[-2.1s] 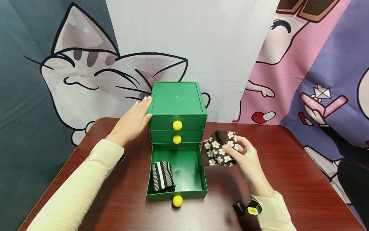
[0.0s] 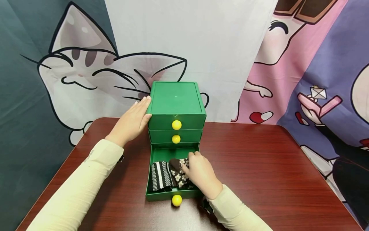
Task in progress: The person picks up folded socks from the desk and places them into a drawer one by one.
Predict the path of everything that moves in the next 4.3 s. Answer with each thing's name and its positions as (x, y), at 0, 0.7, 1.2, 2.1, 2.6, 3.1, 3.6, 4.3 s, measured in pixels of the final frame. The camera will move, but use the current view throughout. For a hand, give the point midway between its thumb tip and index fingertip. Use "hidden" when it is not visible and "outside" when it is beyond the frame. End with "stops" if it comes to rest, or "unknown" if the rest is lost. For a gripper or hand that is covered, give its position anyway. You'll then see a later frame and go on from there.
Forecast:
green drawer with yellow knob: (176, 176) (176, 176) (176, 176) (177, 177) (177, 171) (175, 164) (176, 158) hidden
right hand: (186, 165) (183, 164) (180, 189) (177, 210) (179, 200) (176, 187) (177, 175) unknown

